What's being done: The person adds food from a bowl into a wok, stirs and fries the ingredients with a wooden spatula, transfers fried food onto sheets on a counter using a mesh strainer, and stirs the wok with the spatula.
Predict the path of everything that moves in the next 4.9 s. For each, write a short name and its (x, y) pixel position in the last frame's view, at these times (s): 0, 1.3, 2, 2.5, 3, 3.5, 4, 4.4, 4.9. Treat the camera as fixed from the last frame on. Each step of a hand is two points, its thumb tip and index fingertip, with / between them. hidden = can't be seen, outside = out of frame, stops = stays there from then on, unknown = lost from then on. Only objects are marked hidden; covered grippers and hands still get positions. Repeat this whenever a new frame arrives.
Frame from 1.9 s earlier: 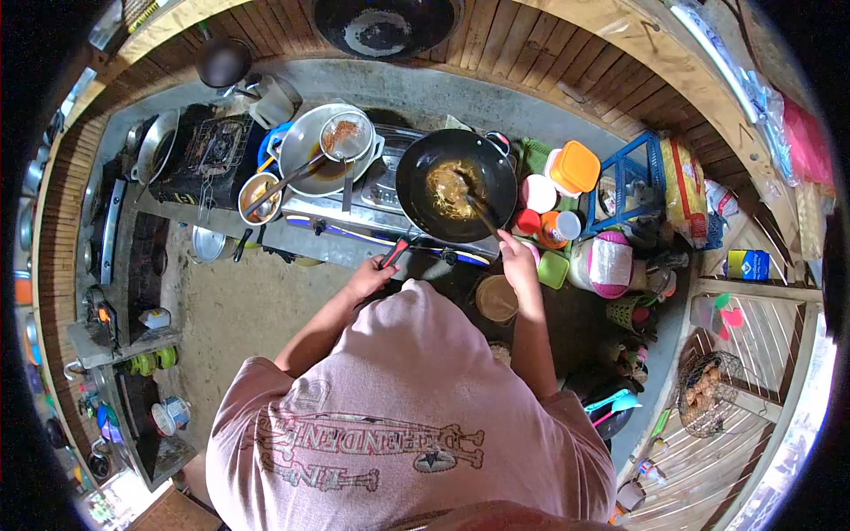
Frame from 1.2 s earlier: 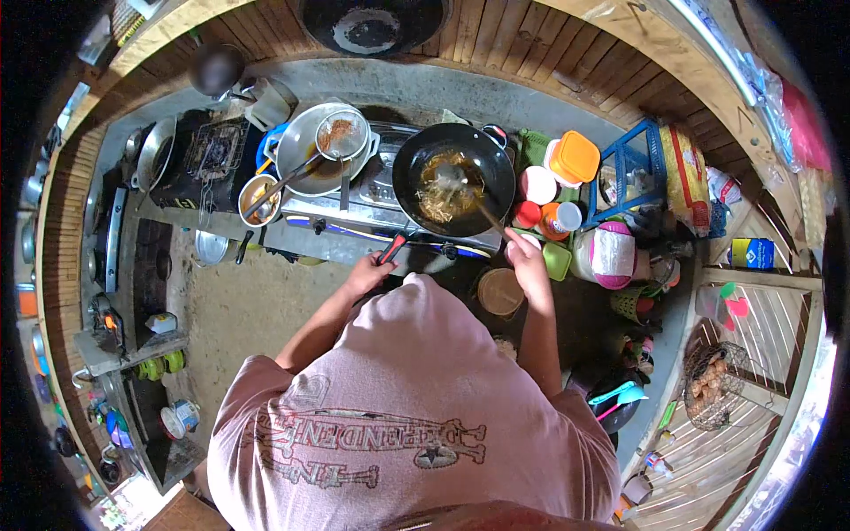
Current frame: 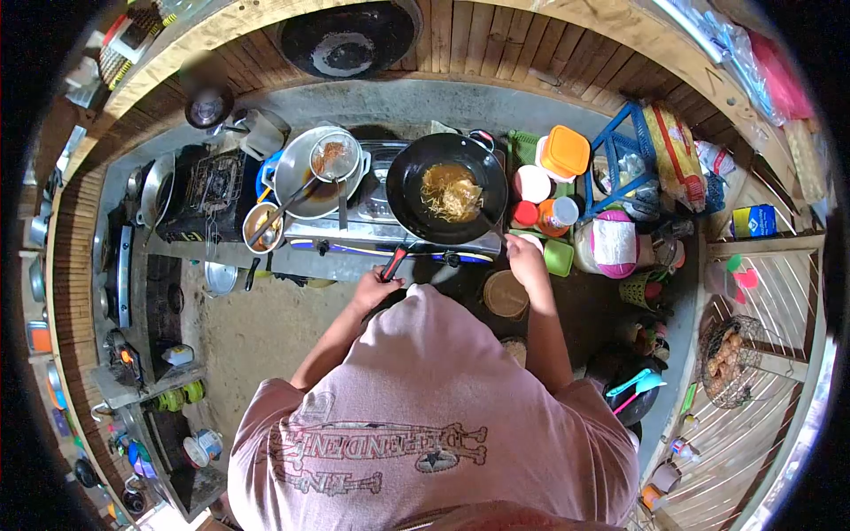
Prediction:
wooden-handled metal spatula: (486, 218) (471, 218) (455, 218) (441, 216) (436, 205) (462, 191) (486, 217) (454, 225) (461, 224)
left hand: (404, 280)/(394, 277) (389, 276)/(384, 273) (382, 275)/(378, 268) stops
right hand: (509, 239)/(507, 234) (491, 257)/(493, 238) (474, 255)/(477, 239) (454, 243)/(458, 228) (444, 233)/(448, 216) (480, 218)/(477, 201) (514, 235)/(504, 221) (475, 253)/(477, 243) (472, 249)/(477, 242)

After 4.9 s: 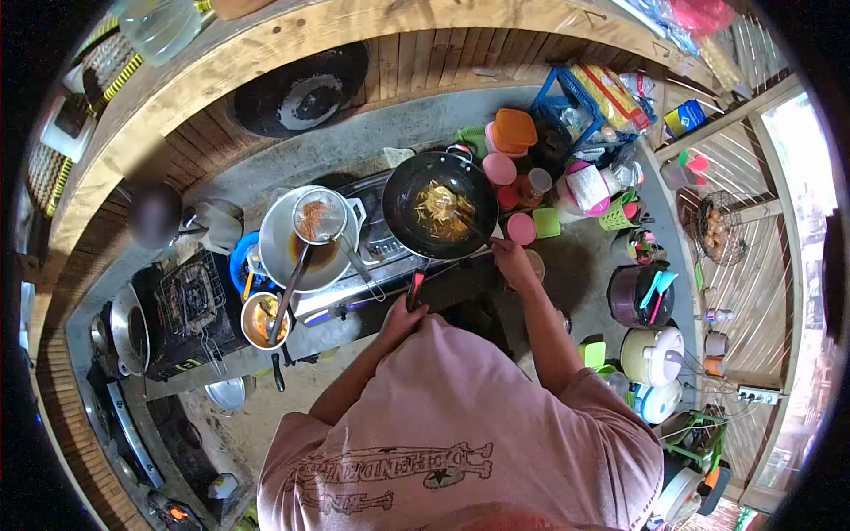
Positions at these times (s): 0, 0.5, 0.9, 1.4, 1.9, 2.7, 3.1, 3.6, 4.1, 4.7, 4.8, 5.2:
wooden-handled metal spatula: (474, 228) (499, 208) (500, 210) (499, 219) (491, 212) (476, 217) (491, 190) (500, 208) (480, 186) (459, 215) (468, 226) (484, 209)
left hand: (427, 304)/(418, 300) (439, 305)/(429, 309) (445, 305)/(434, 307) (448, 301)/(438, 307) (445, 299)/(437, 306) (448, 300)/(438, 307) (447, 301)/(436, 309) (446, 302)/(434, 310) (448, 299)/(434, 311) (441, 303)/(431, 305) (438, 303)/(429, 304) (434, 307)/(424, 305)
right hand: (495, 245)/(493, 238) (522, 234)/(518, 225) (527, 234)/(520, 222) (528, 231)/(520, 224) (514, 229)/(506, 217) (509, 233)/(492, 221) (511, 204)/(498, 192) (540, 220)/(522, 212) (515, 197)/(498, 188) (490, 228)/(479, 217) (500, 236)/(488, 226) (515, 230)/(505, 216)

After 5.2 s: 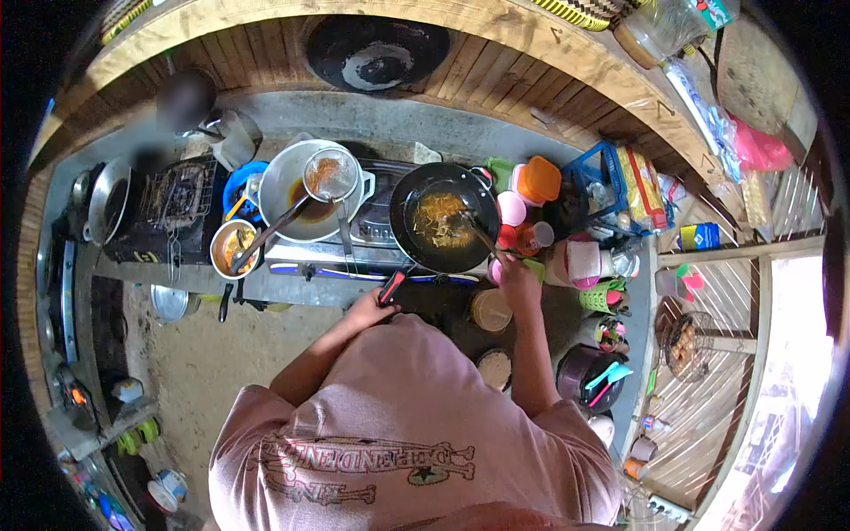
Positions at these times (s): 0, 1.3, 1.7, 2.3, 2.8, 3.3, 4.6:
wooden-handled metal spatula: (483, 236) (471, 227) (474, 209) (482, 227) (486, 233) (469, 249) (492, 244)
left hand: (398, 305)/(390, 299) (392, 302)/(383, 293) (391, 302)/(382, 294) (392, 299)/(386, 291) (390, 296)/(382, 288) (403, 306)/(390, 304) (423, 308)/(411, 309)
right hand: (504, 267)/(500, 250) (486, 255)/(485, 241) (480, 233)/(483, 219) (496, 251)/(500, 239) (509, 266)/(506, 256) (501, 271)/(495, 262) (517, 263)/(510, 256)

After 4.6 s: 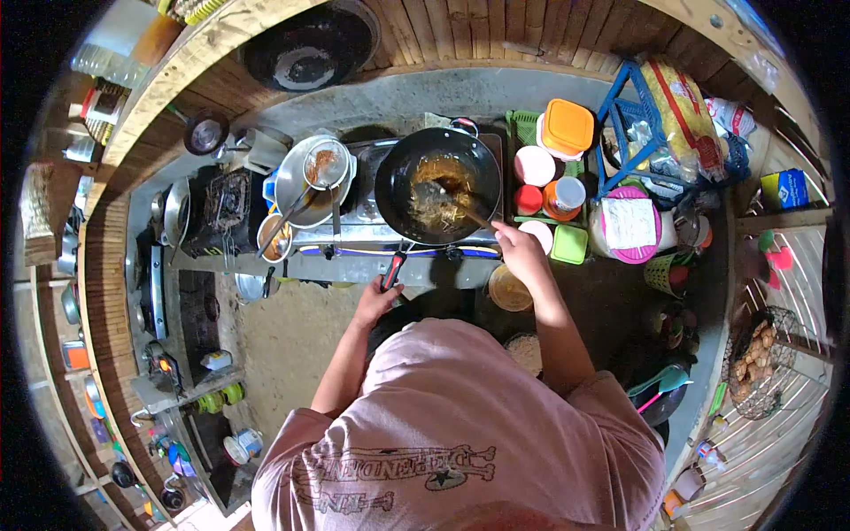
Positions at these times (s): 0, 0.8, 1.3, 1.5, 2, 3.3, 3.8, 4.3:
wooden-handled metal spatula: (465, 210) (474, 178) (455, 225) (468, 198) (448, 222) (469, 213) (449, 221) (439, 243)
left hand: (403, 283)/(394, 285) (399, 284)/(390, 282) (390, 284)/(381, 283) (391, 283)/(380, 283) (386, 280)/(377, 280) (387, 279)/(377, 283) (391, 287)/(385, 280) (384, 283)/(386, 274)
right hand: (499, 230)/(496, 221) (502, 202)/(500, 190) (500, 255)/(484, 237) (504, 228)/(491, 211) (484, 248)/(471, 234) (501, 243)/(496, 224) (479, 259)/(477, 242) (459, 274)/(459, 258)

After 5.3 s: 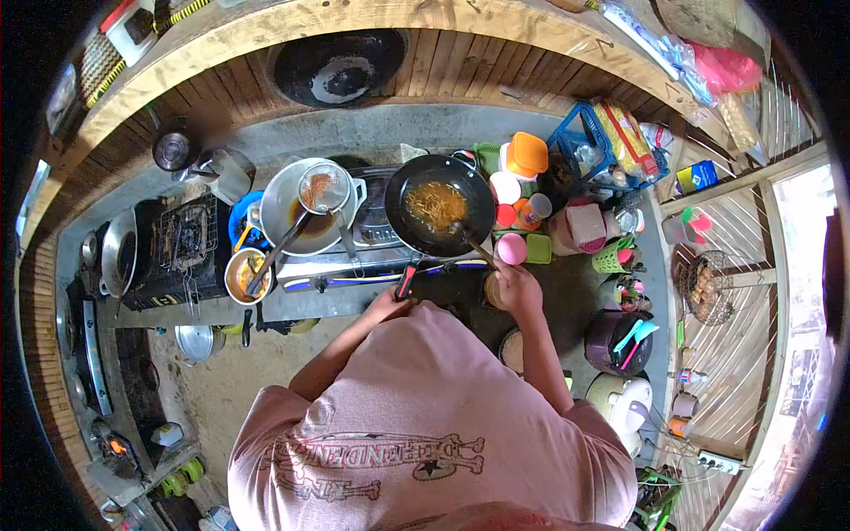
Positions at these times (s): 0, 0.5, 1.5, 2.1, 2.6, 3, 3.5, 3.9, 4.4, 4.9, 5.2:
wooden-handled metal spatula: (478, 248) (472, 228) (497, 215) (487, 211) (474, 220) (483, 216) (499, 233) (497, 213) (479, 226) (470, 219) (467, 222)
right hand: (496, 269)/(496, 257) (493, 255)/(491, 243) (517, 237)/(516, 225) (510, 232)/(506, 219) (507, 233)/(498, 225) (506, 240)/(502, 226) (530, 248)/(523, 237) (515, 236)/(513, 223) (508, 248)/(501, 237) (494, 250)/(491, 233) (492, 258)/(493, 238)

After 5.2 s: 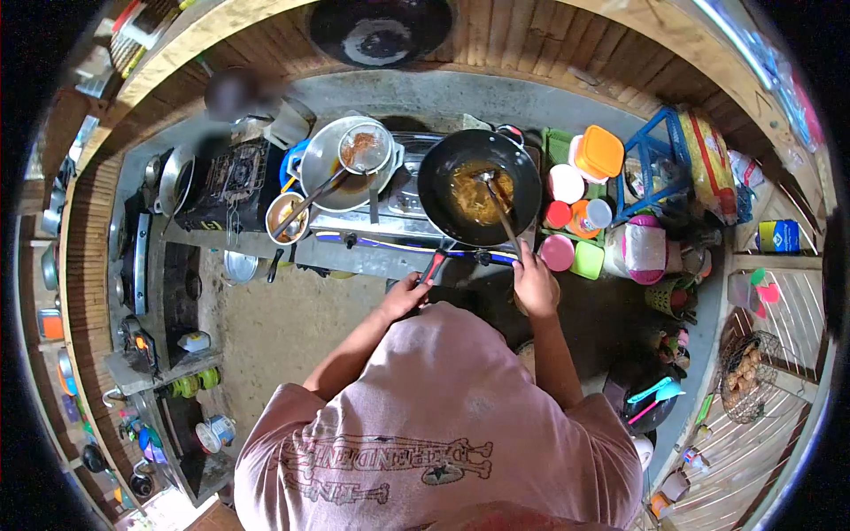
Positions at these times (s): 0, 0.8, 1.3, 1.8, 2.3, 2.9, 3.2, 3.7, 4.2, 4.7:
wooden-handled metal spatula: (502, 212) (455, 226) stops
long dark-handled metal ladle: (308, 202) (308, 202) (308, 202) (308, 194) (292, 189) (288, 189) (288, 192) (290, 189) (292, 187) (317, 193)
left hand: (430, 278)/(425, 284) (331, 242)/(337, 238) (321, 222)/(321, 214) (288, 214)/(284, 213) (268, 211)/(264, 210) (263, 210)/(259, 205) (265, 212)/(261, 207) (265, 212)/(261, 208) (265, 214)/(262, 210) (295, 224)/(293, 218)
right hand: (517, 259)/(524, 237) (372, 232)/(387, 212) (373, 209)/(368, 216) (373, 215)/(368, 221) (373, 208)/(368, 215) (370, 211)/(365, 218) (371, 212)/(367, 219) (371, 213)/(366, 221) (370, 212)/(365, 220) (370, 240)/(364, 246)

